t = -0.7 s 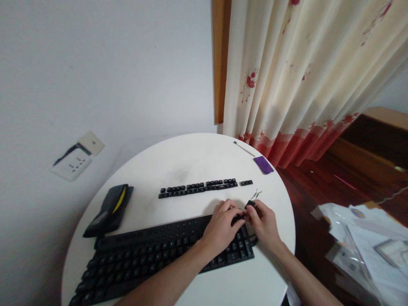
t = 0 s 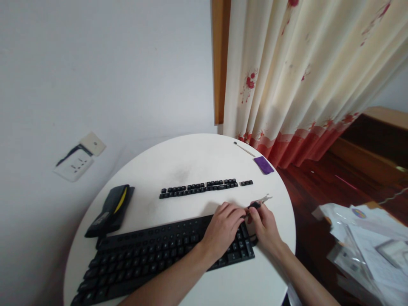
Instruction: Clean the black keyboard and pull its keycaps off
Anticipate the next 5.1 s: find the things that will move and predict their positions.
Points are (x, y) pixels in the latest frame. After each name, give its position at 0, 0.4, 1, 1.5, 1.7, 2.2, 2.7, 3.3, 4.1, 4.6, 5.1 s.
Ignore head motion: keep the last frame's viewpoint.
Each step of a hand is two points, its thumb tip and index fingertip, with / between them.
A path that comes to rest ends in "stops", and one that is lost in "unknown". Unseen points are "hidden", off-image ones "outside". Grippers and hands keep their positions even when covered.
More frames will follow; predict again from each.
black keyboard: (170, 257) (170, 257) (170, 257) (170, 257) (170, 257) (170, 257) (170, 257) (170, 257) (213, 250) (250, 249) (244, 243)
wire keycap puller with black handle: (254, 206) (254, 207) (280, 202) (282, 200) (281, 200) (278, 200) (277, 200) (278, 204) (256, 207) (228, 214) (210, 221)
small black keycap: hidden (245, 217) (248, 188) (255, 180) (254, 180) (254, 181) stops
left hand: (244, 220)/(248, 218) (246, 224)/(248, 219) (249, 191)/(249, 188) (258, 183)/(256, 180) (257, 184)/(255, 181) (255, 183)/(254, 180) (256, 182)/(253, 175) (126, 231)/(133, 222) (144, 260)/(149, 243) (187, 255)/(192, 238) (182, 243)/(186, 239)
right hand: (251, 208)/(249, 215) (250, 210)/(249, 217) (277, 202)/(269, 206) (279, 201)/(271, 206) (277, 201)/(270, 205) (275, 201)/(268, 205) (274, 201)/(266, 207) (274, 205)/(267, 209) (251, 210)/(249, 213) (224, 216)/(225, 221) (205, 223)/(206, 232)

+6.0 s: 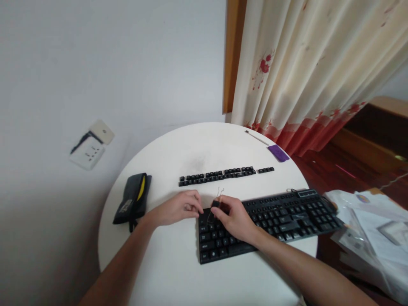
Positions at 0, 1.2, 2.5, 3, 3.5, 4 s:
wire keycap puller with black handle: (215, 205) (206, 219) (224, 195) (222, 197) (221, 198) (220, 200)
wider black keycap: hidden (199, 227) (204, 199) (180, 198) (181, 195) (181, 190)
left hand: (201, 216)/(202, 218) (204, 241)/(198, 230) (201, 201)/(203, 198) (178, 200)/(179, 198) (183, 200)/(176, 199) (183, 195)/(177, 195)
right hand: (211, 209)/(213, 214) (203, 233)/(201, 241) (220, 197)/(219, 198) (219, 199)/(217, 201) (218, 201)/(216, 203) (217, 202)/(214, 205)

